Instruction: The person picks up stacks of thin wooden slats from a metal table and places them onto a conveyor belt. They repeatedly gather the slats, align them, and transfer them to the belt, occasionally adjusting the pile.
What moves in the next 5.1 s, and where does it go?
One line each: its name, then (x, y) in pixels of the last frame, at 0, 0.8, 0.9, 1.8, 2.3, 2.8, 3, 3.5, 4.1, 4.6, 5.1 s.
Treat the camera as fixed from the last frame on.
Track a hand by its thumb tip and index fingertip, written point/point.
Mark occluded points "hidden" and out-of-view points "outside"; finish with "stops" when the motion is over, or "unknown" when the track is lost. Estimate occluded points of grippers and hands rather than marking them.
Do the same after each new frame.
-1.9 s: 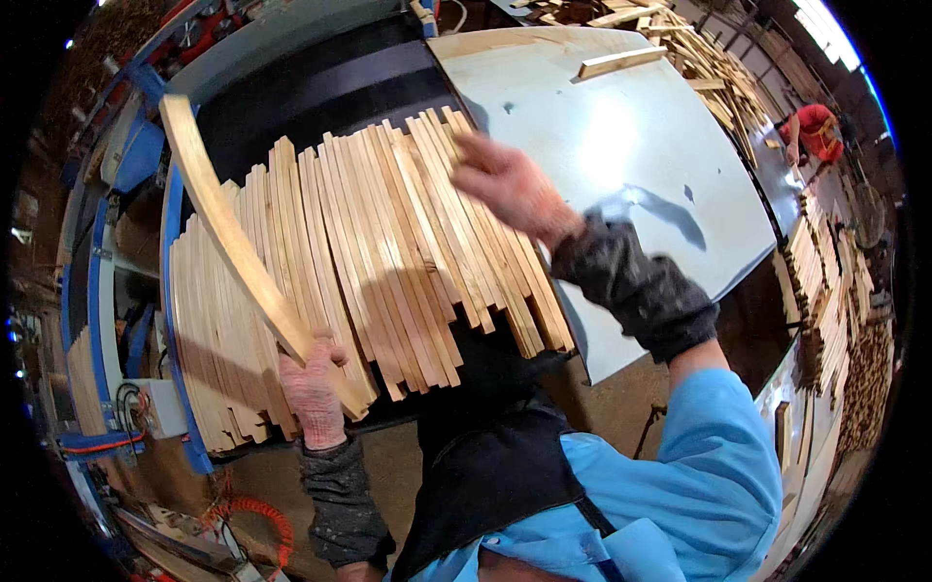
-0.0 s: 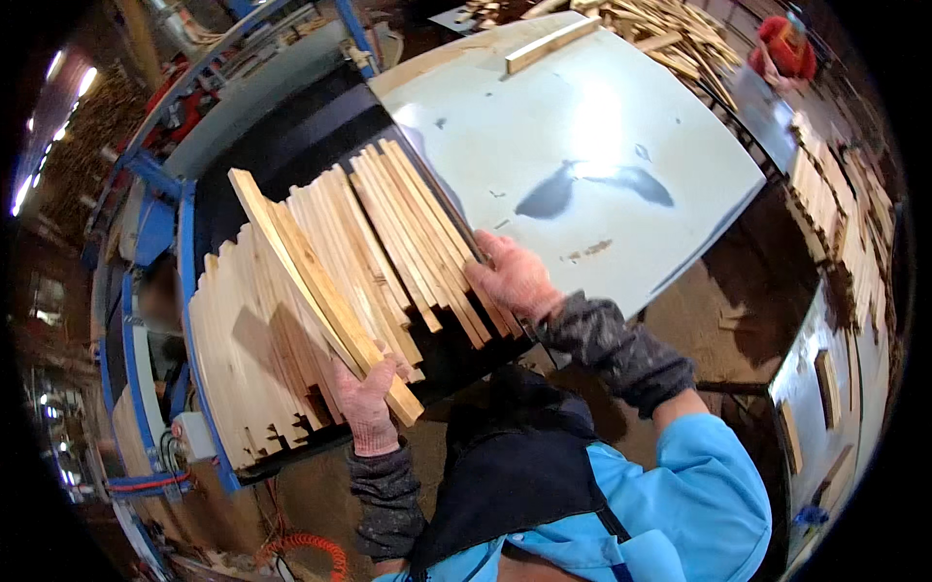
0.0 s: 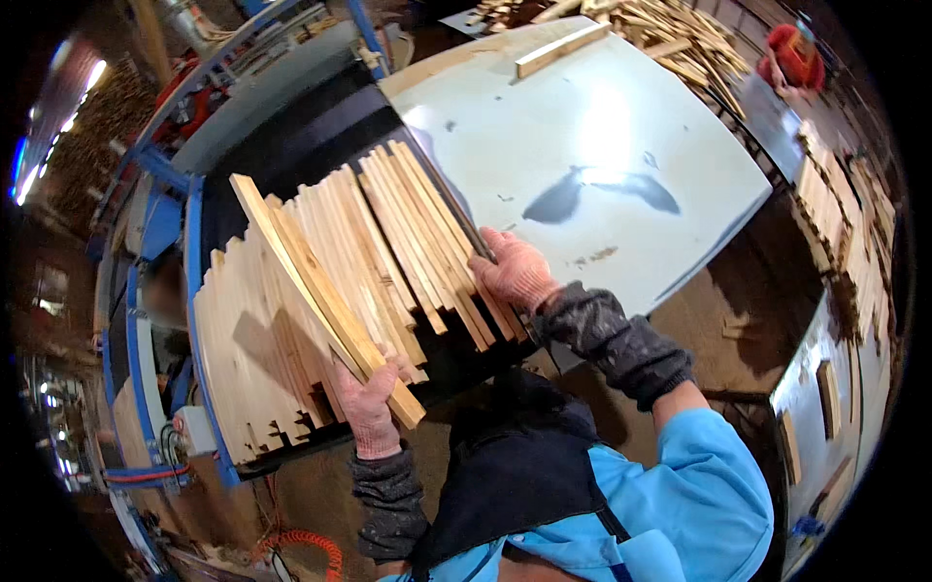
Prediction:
pair of wooden slats: (315, 303) (528, 190) (547, 184) (583, 194) (481, 218) (478, 222) (496, 223) (502, 212) (507, 226) (447, 127) (395, 105)
wide row of wooden slats: (349, 287) (283, 156) stops
left hand: (391, 361)/(366, 334) (580, 320)/(535, 260) (564, 321)/(529, 270) (208, 437)/(181, 437) (208, 446)/(179, 435) (301, 458)/(316, 439) (300, 449)/(309, 430) (305, 429)/(321, 409) (391, 394)/(410, 374) (408, 354)/(419, 340) (426, 341)/(432, 332)
right hand: (470, 260)/(483, 236) (533, 219)/(534, 207) (551, 208)/(556, 195) (598, 229)/(609, 225) (521, 270)/(538, 259) (524, 278)/(542, 267) (532, 279)/(549, 269) (533, 262)/(546, 257) (543, 312)/(578, 281) (472, 192)/(488, 187) (418, 154)/(432, 151)

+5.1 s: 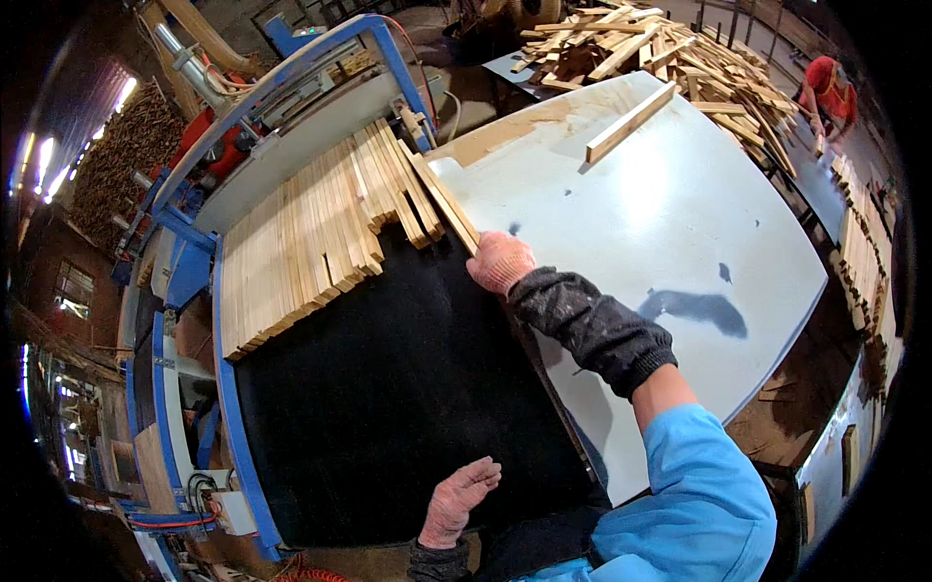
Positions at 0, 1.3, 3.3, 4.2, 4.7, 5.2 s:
pair of wooden slats: (444, 201) (423, 181) hidden hidden hidden hidden
left hand: (484, 481)/(488, 462) (473, 479)/(476, 464) (747, 493)/(744, 485) (831, 352)/(825, 352) (846, 277)/(838, 276) (828, 245)/(817, 235)
right hand: (473, 264)/(487, 257) (439, 224)/(435, 203) (707, 515)/(704, 515) (798, 405)/(798, 409) (852, 332)/(844, 346) (856, 333)/(845, 338)

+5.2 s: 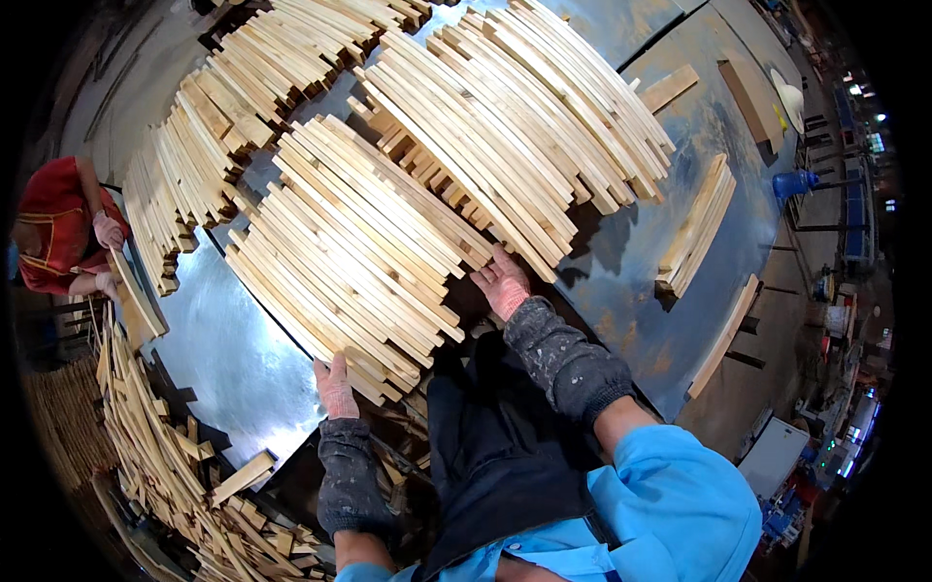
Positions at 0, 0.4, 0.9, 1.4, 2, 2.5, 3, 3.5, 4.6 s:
large bundle of wooden slats: (354, 250) (342, 250) (320, 257) (320, 270) (316, 305) (330, 448) outside outside outside
left hand: (338, 355)/(320, 354) (326, 354)/(312, 351) (309, 346)/(286, 343) (310, 328)/(290, 316) (316, 369)/(303, 349) (373, 493)/(341, 481) outside outside outside
right hand: (498, 245)/(491, 247) (496, 276)/(484, 276) (456, 243)/(477, 228) (453, 236)/(473, 240) (435, 270)/(442, 271) (420, 329)/(416, 322) (414, 526)/(401, 508) outside outside

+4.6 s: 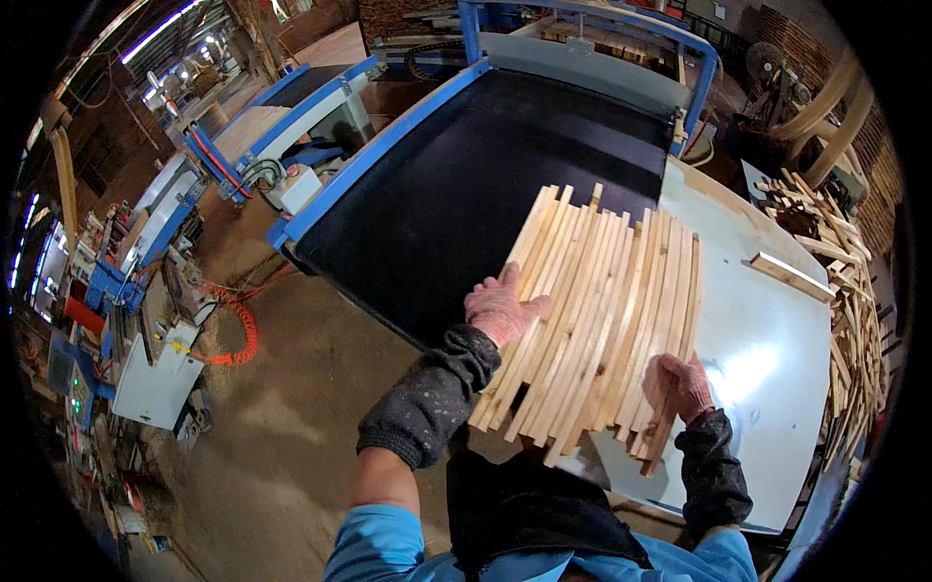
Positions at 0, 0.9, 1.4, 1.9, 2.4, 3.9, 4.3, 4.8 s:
large bundle of wooden slats: (600, 323) (428, 217) (424, 214) (418, 207) (415, 212) (418, 206) (416, 211) (409, 209)
left hand: (545, 303)/(507, 265) (380, 207)/(369, 182) (400, 204)/(395, 179) (462, 262)/(471, 227) (468, 266)/(472, 227) (455, 260)/(463, 227) (431, 269)/(439, 246) (419, 283)/(425, 261)
right hand: (667, 359)/(669, 345) (464, 244)/(491, 248) (451, 288)/(466, 283) (403, 321)/(458, 292) (422, 324)/(457, 300) (442, 348)/(478, 310) (452, 351)/(483, 318) (433, 323)/(487, 308)

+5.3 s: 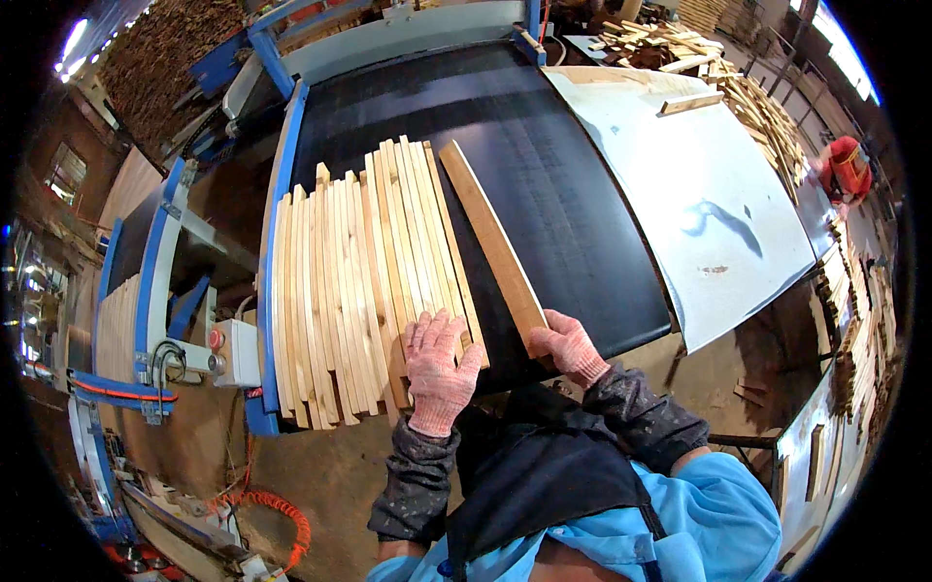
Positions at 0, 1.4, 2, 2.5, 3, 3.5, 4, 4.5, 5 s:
single wooden slat: (495, 244) (476, 256) hidden hidden hidden hidden hidden hidden hidden
left hand: (473, 347)/(461, 323) (642, 377)/(639, 354) (613, 458)/(614, 438) (655, 443)/(647, 428) (744, 435)/(737, 426) (792, 357)/(785, 354) (804, 333)/(796, 332) (819, 313)/(811, 313) (826, 295)/(820, 298)
right hand: (531, 333)/(524, 326) (664, 329)/(642, 314) (631, 456)/(629, 454) (625, 501)/(623, 499) (672, 485)/(671, 487) (729, 433)/(728, 435) (812, 338)/(810, 342) (817, 299)/(804, 313) (826, 305)/(815, 319)

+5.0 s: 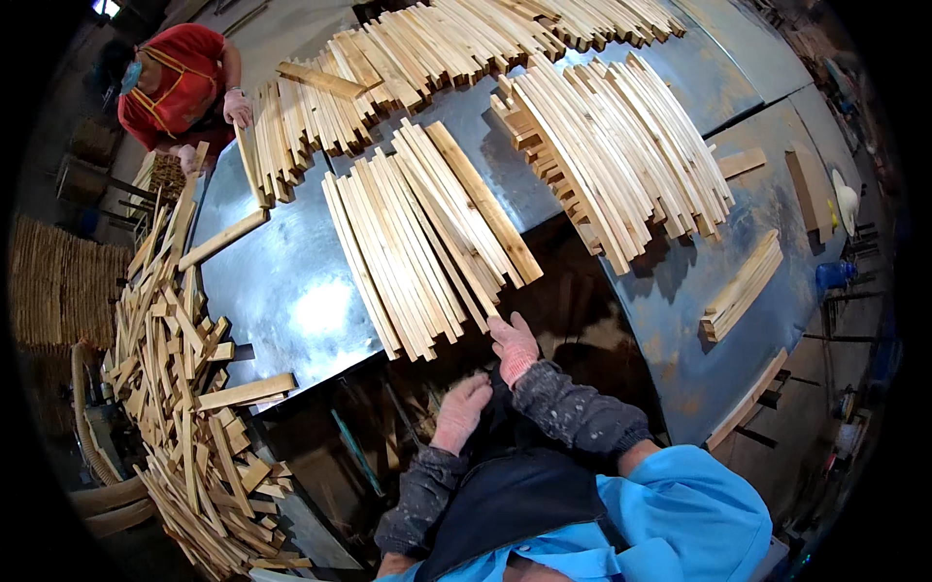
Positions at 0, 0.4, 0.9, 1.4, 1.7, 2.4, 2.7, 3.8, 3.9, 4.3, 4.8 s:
single wooden slat: (444, 247) (441, 284) (341, 378) hidden hidden hidden hidden hidden hidden hidden hidden
small bundle of wooden slats: (425, 237) (425, 237) (425, 237) (425, 237) (421, 234) (424, 236) (425, 245) (405, 401) (407, 449) outside outside
left hand: (487, 389)/(486, 378) (501, 308)/(495, 300) (417, 364)/(428, 363) (203, 464)/(201, 453) (335, 365)/(333, 357) (392, 302)/(370, 297) (391, 284)/(364, 280) (421, 470)/(379, 463) (436, 517)/(393, 514) outside outside
right hand: (492, 321)/(511, 315) (529, 385)/(549, 348) (502, 391)/(497, 345) (481, 372)/(477, 339) (512, 274)/(526, 247) (507, 235)/(509, 222) (475, 221)/(484, 197) (458, 378)/(434, 347) (453, 427)/(423, 396) outside outside

